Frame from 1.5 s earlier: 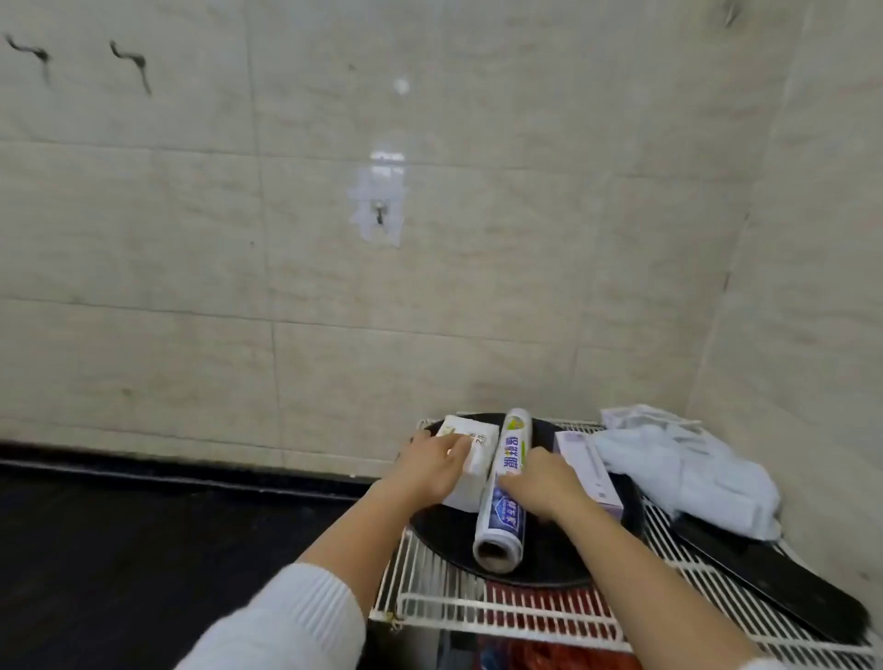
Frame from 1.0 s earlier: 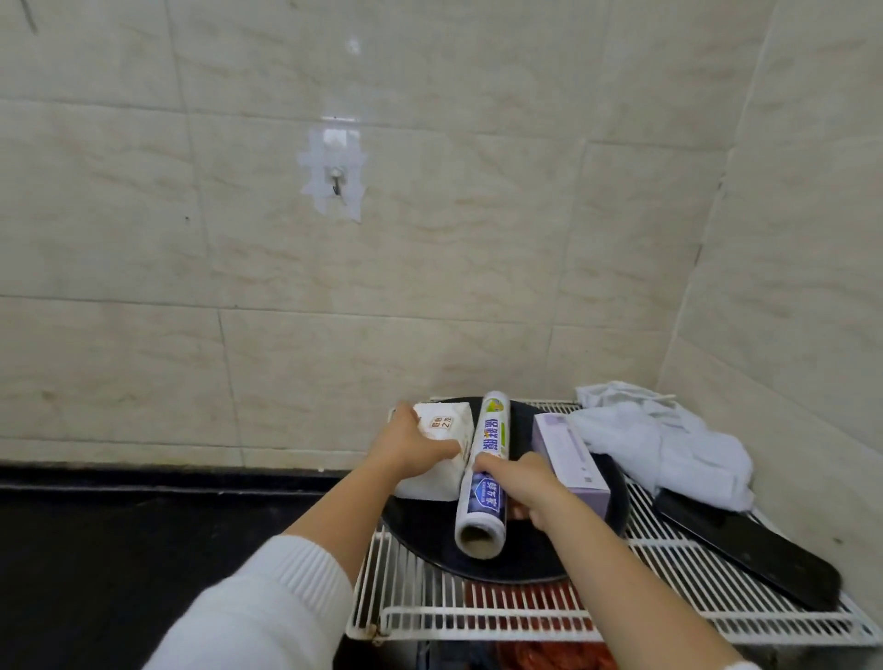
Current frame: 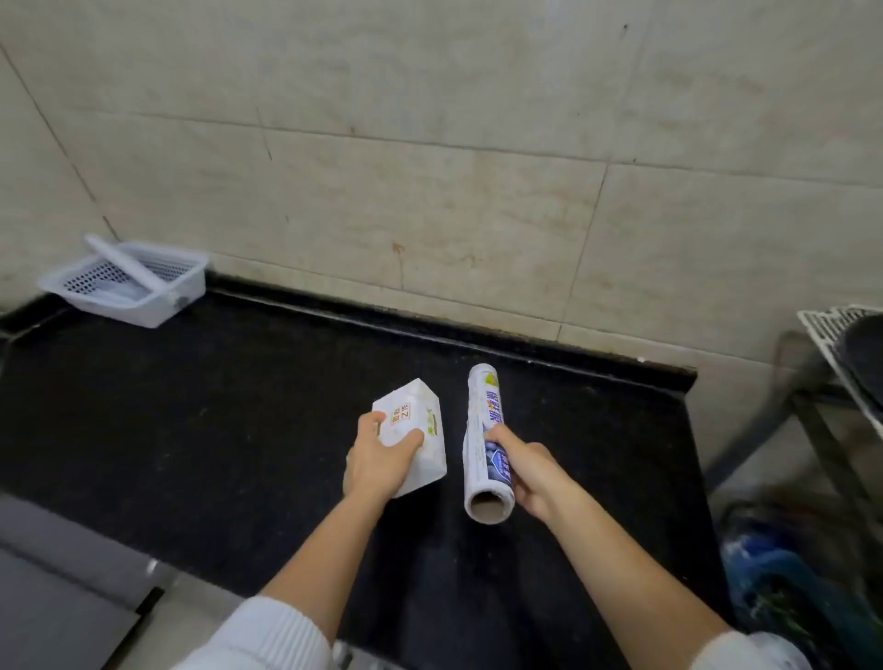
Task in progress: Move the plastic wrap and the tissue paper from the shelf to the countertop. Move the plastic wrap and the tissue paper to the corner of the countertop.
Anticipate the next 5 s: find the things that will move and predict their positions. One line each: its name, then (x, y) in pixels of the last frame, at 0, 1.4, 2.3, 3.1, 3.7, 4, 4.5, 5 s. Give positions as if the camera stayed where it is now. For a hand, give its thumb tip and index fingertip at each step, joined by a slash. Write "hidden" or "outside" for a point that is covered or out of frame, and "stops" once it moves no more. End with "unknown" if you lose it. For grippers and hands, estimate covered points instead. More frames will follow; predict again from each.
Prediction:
white rectangular tissue pack: (411, 435) hidden (407, 484) (407, 484) (410, 464) (399, 470) (129, 435) outside
thick plastic wrap roll: (487, 442) (477, 497) (477, 497) (477, 497) (473, 497) (466, 488) (231, 421) (20, 419)
printed plastic wrap sleeve: (487, 442) (477, 497) (477, 497) (477, 497) (473, 497) (466, 488) (231, 421) (20, 419)
purple and white cardboard box: outside outside outside (543, 496) (549, 506) (549, 506) hidden hidden
left hand: (417, 430)/(384, 413) outside (854, 412)/(841, 375) (351, 545)/(340, 514) (439, 501)/(413, 452) (415, 497)/(388, 444) (132, 445)/(115, 419) outside
right hand: (479, 438)/(478, 453) outside outside (522, 535)/(557, 492) (462, 497)/(486, 487) (446, 494)/(479, 488) (222, 433)/(252, 425) (20, 433)/(59, 424)

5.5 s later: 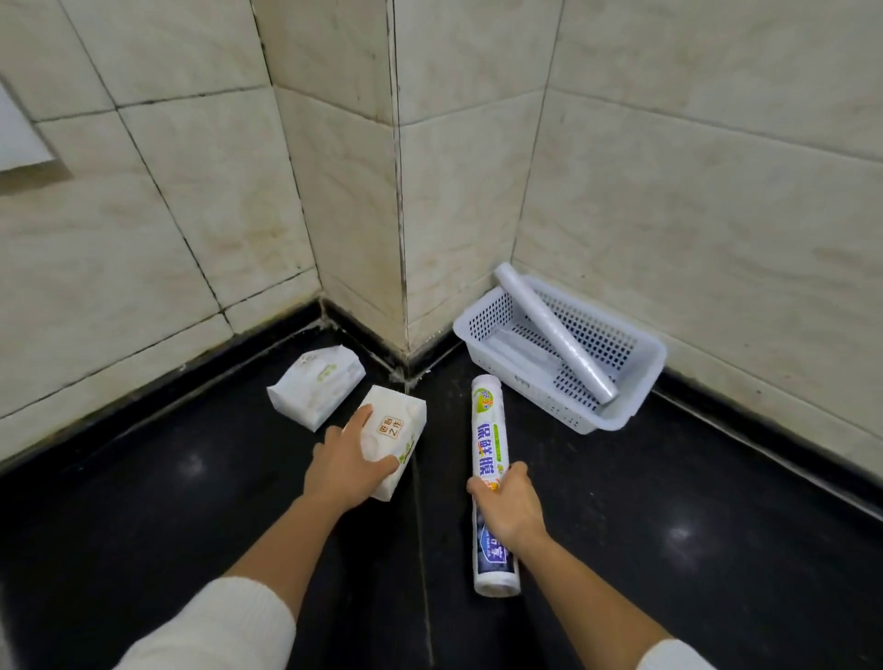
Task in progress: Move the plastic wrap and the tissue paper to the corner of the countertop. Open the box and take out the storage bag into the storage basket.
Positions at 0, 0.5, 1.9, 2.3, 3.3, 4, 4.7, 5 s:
white rectangular tissue pack: (388, 435) (375, 410) hidden hidden (367, 419) stops
thick plastic wrap roll: (491, 482) (455, 478) hidden hidden (456, 501) stops
printed plastic wrap sleeve: (491, 482) (455, 478) hidden hidden (456, 501) stops
purple and white cardboard box: hidden hidden outside outside outside (543, 500) (513, 435) (511, 431)
left hand: (394, 458)/(366, 403) (375, 441)/(357, 391) outside outside outside (381, 551)/(365, 523) (528, 480)/(507, 419) (515, 483)/(511, 407)
right hand: (469, 478)/(498, 479) (430, 479)/(468, 478) unknown

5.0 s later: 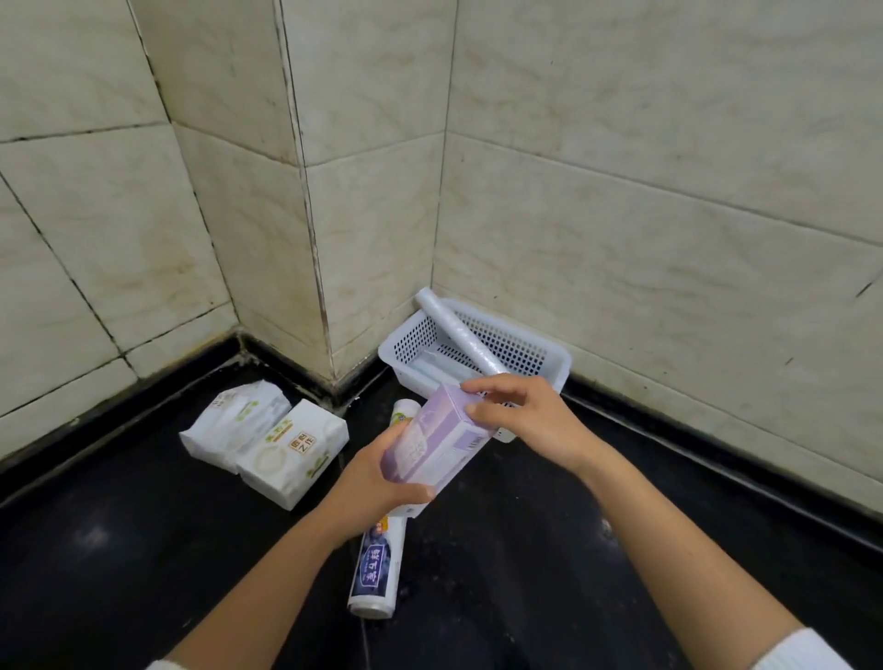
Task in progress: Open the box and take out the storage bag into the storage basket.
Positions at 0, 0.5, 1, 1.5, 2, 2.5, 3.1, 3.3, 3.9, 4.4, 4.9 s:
purple and white cardboard box: (435, 446) (446, 443) (458, 440) (455, 440) (459, 447) (452, 442) (464, 441) (492, 458) (571, 529) (560, 528) (560, 528)
bundle of clear storage bags: hidden hidden hidden hidden (506, 419) (504, 415) (559, 394) (591, 377) (568, 379) (461, 383) (457, 395)
left hand: (438, 495)/(432, 424) (455, 499)/(447, 418) (453, 494)/(455, 425) (452, 489)/(454, 415) (441, 498)/(456, 417) (428, 488)/(440, 411) (444, 486)/(457, 415) (468, 506)/(476, 433) (526, 529)/(551, 483) (439, 410)/(437, 371) (441, 418)/(439, 371)
right hand: (465, 408)/(460, 388) (481, 412)/(479, 402) (539, 388)/(531, 368) (518, 416)/(504, 402) (499, 446)/(484, 404) (511, 420)/(512, 426) (576, 388)/(575, 385) (614, 377)/(617, 370) (586, 381)/(589, 380) (487, 376)/(496, 381) (501, 399)/(501, 391)

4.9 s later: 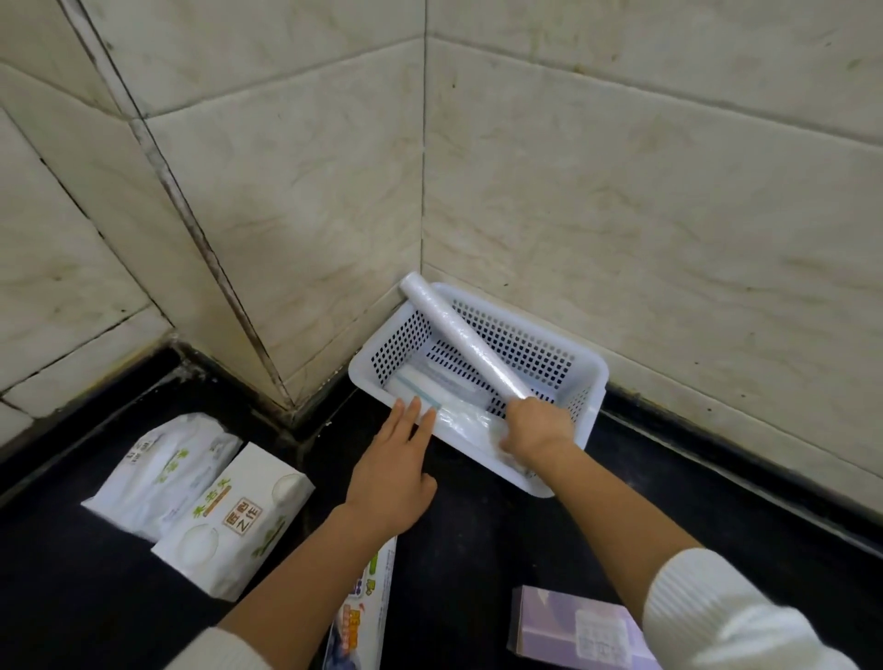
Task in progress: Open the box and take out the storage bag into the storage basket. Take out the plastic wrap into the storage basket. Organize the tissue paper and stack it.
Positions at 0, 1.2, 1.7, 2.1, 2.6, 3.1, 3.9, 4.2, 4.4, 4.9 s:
thick plastic wrap roll: (363, 608) (407, 581) (430, 581) (434, 574) (514, 509) (470, 341) (461, 359) (475, 368) stops
printed plastic wrap sleeve: (363, 608) (406, 583) (399, 581) (392, 583) (393, 581) (428, 499) stops
left hand: (432, 464)/(429, 398) (355, 658)/(367, 616) (404, 663)/(384, 596) (361, 652)/(372, 594) (366, 601)/(387, 590) (411, 414)/(399, 377) (382, 397)/(370, 357) (240, 439)/(236, 404) (163, 510)/(149, 475) (149, 511)/(147, 507)
right hand: (512, 426)/(513, 411) (404, 574)/(409, 542) (423, 575)/(457, 564) (398, 578)/(459, 562) (469, 517)/(489, 502) (458, 358)/(487, 348) (434, 370)/(459, 339) (320, 418)/(346, 387) (250, 504)/(279, 464) (226, 549)/(254, 483)

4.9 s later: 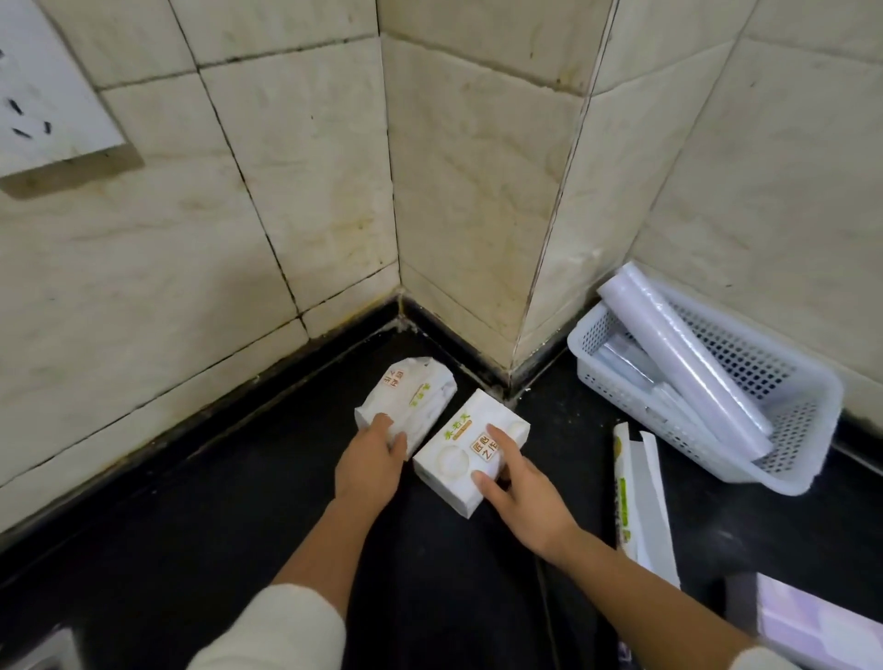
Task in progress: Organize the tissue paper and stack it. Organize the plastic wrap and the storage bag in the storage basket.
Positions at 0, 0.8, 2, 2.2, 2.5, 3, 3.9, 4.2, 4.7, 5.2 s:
white rectangular tissue pack: (470, 450) (395, 353) stops
crumpled white tissue pack: (407, 401) (368, 306) (365, 318) stops
thick plastic wrap roll: (683, 366) (683, 366) (683, 366) (658, 347) (651, 349) (691, 348) (689, 327) (696, 327) stops
bundle of clear storage bags: (660, 394) (660, 394) (660, 394) (660, 394) (660, 394) (660, 394) (660, 394) (660, 394) (656, 415) (730, 350)
thin plastic wrap roll: (701, 354) (701, 354) (701, 354) hidden hidden hidden (687, 357) (673, 343) stops
clear zip bags with blue strip: hidden hidden hidden hidden hidden (670, 361) (661, 362) (658, 362) (650, 389) (704, 435)
left hand: (401, 429)/(393, 426) (350, 338)/(347, 331) (603, 409)/(583, 376) (636, 384)/(611, 346) (646, 377)/(603, 337) (651, 370)/(617, 325) (674, 348)/(664, 313) (636, 343)/(631, 322) (620, 398)/(635, 369) (672, 416)/(674, 400)
right hand: (474, 472)/(490, 424) (387, 358)/(417, 335) (665, 394)/(671, 368) (695, 373)/(704, 349) (658, 367)/(680, 348) (688, 348)/(703, 334) (705, 343)/(701, 332) (703, 397)/(709, 395) (680, 435)/(688, 428) (736, 370)/(740, 367)

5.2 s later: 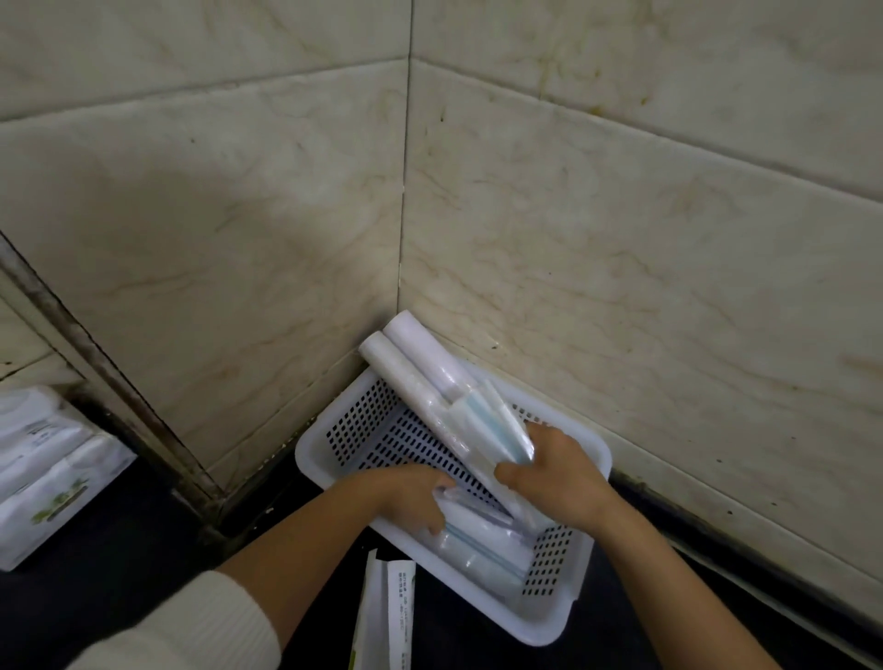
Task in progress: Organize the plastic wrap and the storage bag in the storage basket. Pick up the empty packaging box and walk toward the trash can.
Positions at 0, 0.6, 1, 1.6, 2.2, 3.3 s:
printed plastic wrap sleeve: (384, 613) (384, 613) (384, 613) (405, 657) outside hidden
bundle of clear storage bags: (494, 431) (400, 480) (436, 533) (432, 549) hidden hidden
left hand: (439, 524)/(456, 490) (374, 463)/(392, 446) (375, 512)/(398, 476) outside unknown
right hand: (494, 463)/(502, 454) (388, 507)/(402, 479) (471, 558)/(474, 526) outside outside unknown

